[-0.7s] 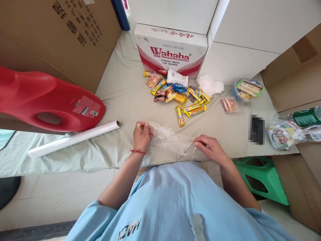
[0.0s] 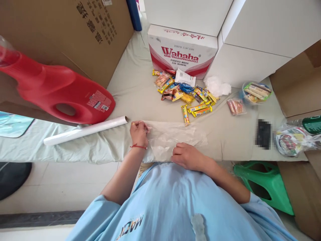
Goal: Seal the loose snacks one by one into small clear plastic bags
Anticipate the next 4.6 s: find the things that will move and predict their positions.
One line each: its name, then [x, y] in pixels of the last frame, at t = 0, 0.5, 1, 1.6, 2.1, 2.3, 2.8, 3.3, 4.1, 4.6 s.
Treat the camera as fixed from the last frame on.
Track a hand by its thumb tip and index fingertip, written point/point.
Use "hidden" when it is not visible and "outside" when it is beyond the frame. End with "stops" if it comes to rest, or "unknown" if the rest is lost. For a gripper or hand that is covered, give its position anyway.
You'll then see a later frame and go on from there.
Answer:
clear plastic bag: [176, 137] [176, 139] [180, 141] [181, 141] [181, 140] [181, 141] [178, 141] [179, 138] [180, 135] [175, 131]
golden yellow snack packet: [187, 98] [187, 98] [187, 98] [187, 98] [187, 98] [187, 98] [186, 130] [180, 135] [180, 135] [183, 134]
left hand: [144, 121]/[141, 122] [169, 138]/[171, 136] [151, 122]/[149, 124] [169, 135]/[170, 126] [168, 134]/[167, 123] [168, 134]/[167, 123] [167, 136]/[167, 125] [151, 152]/[160, 141] [156, 127]/[154, 127] [174, 141]/[182, 136]
right hand: [174, 160]/[176, 162] [186, 156]/[189, 160] [210, 153]/[206, 155] [201, 143]/[195, 137] [193, 104]/[192, 98] [189, 102]/[188, 95] [193, 133]/[189, 125] [200, 153]/[194, 148] [205, 132]/[204, 133] [192, 117]/[189, 115]

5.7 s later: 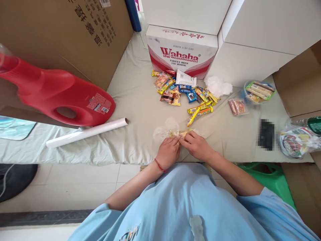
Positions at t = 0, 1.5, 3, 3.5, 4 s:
clear plastic bag: [173, 134] [176, 138] [175, 135] [210, 121] [225, 114]
golden yellow snack packet: [180, 136] [179, 137] [176, 135] [210, 121] [225, 114]
left hand: [178, 146]/[183, 140] [166, 137]/[163, 138] [167, 134]/[169, 134] [170, 135]/[169, 135] [151, 141]/[150, 139]
right hand: [184, 143]/[180, 143] [184, 148]/[176, 143] [171, 143]/[173, 135] [212, 122]/[217, 116] [230, 111]/[227, 105]

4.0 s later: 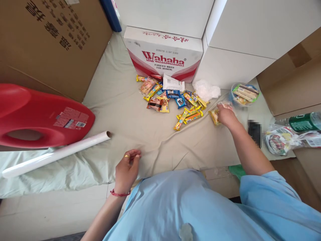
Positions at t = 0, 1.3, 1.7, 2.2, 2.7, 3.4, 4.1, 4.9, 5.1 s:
clear plastic bag: hidden [184, 145] [179, 151] [174, 148] [177, 152] [181, 149] [184, 144] [176, 163] [175, 161]
left hand: [139, 155]/[138, 152] [186, 152]/[183, 142] [173, 147]/[169, 150] [177, 151]/[171, 143] [173, 150]/[172, 153] [162, 139]/[159, 142] [170, 141]/[167, 143] [170, 154]/[176, 153] [175, 145]/[171, 137]
right hand: [219, 115]/[217, 108] [189, 144]/[189, 144] [201, 140]/[201, 139] [178, 155]/[176, 155] [186, 152]/[183, 150] [192, 140]/[193, 145] [202, 139]/[202, 142] [178, 159]/[172, 158] [178, 162]/[172, 162]

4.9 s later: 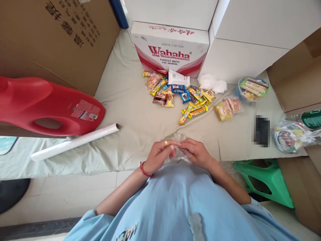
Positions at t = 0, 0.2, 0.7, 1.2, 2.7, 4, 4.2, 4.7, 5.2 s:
clear plastic bag: [179, 154] [178, 152] [169, 134] [172, 138] [173, 140] [173, 146] [173, 146] [173, 144] [170, 147]
pale yellow snack packet: [170, 100] [170, 100] [170, 100] [170, 100] [168, 101] [167, 139] [163, 144] stops
brown snack packet: [160, 98] [160, 98] [160, 98] [160, 98] [160, 98] [160, 98] [160, 98] [160, 102] [168, 138]
left hand: [174, 145]/[179, 145] [178, 138]/[174, 131] [140, 128]/[140, 134] [157, 140]/[159, 137] [160, 139]/[159, 126] [157, 139]/[155, 126] stops
right hand: [181, 151]/[175, 150] [181, 153]/[175, 154] [196, 148]/[187, 147] [194, 147]/[186, 147] [170, 102]/[173, 103] [171, 146]/[167, 134] [167, 127]/[166, 121] [162, 110]/[159, 99] [169, 142]/[166, 134]

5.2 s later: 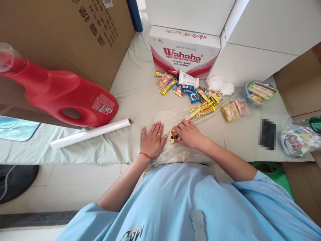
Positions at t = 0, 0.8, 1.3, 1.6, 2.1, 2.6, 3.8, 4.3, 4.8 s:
clear plastic bag: [178, 144] [178, 145] [177, 145] [178, 142] [176, 137] [169, 133] [167, 133] [175, 135] [176, 132]
pale yellow snack packet: [174, 140] [174, 140] [174, 140] [174, 140] [174, 140] hidden hidden [166, 137] [167, 135]
right hand: [178, 139]/[175, 131] [181, 140]/[178, 132] [178, 142]/[174, 128] [200, 157]/[195, 149] [200, 134]/[199, 136] [180, 133]/[175, 132] [177, 135]/[174, 133] [178, 143]/[167, 137] [172, 143]/[167, 140]

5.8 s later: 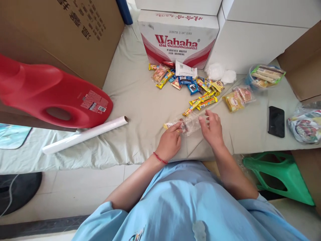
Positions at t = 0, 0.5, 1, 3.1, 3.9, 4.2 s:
clear plastic bag: [185, 125] [177, 123] [176, 123] [249, 106] stops
pale yellow snack packet: [169, 126] [167, 124] hidden [249, 107] stops
brown snack packet: [177, 126] [174, 124] [175, 123] [248, 105] stops
clear plastic bag: hidden hidden hidden [215, 71] [220, 78] [206, 116]
left hand: [177, 136]/[185, 132] [180, 138]/[184, 135] [187, 144]/[189, 136] [150, 140]/[153, 145] [158, 145]/[159, 138] [171, 143]/[171, 140]
right hand: [197, 120]/[199, 114] [185, 120]/[187, 123] [156, 130]/[158, 129] [256, 98]/[255, 95] [219, 84]/[220, 85] [213, 121]/[214, 122]

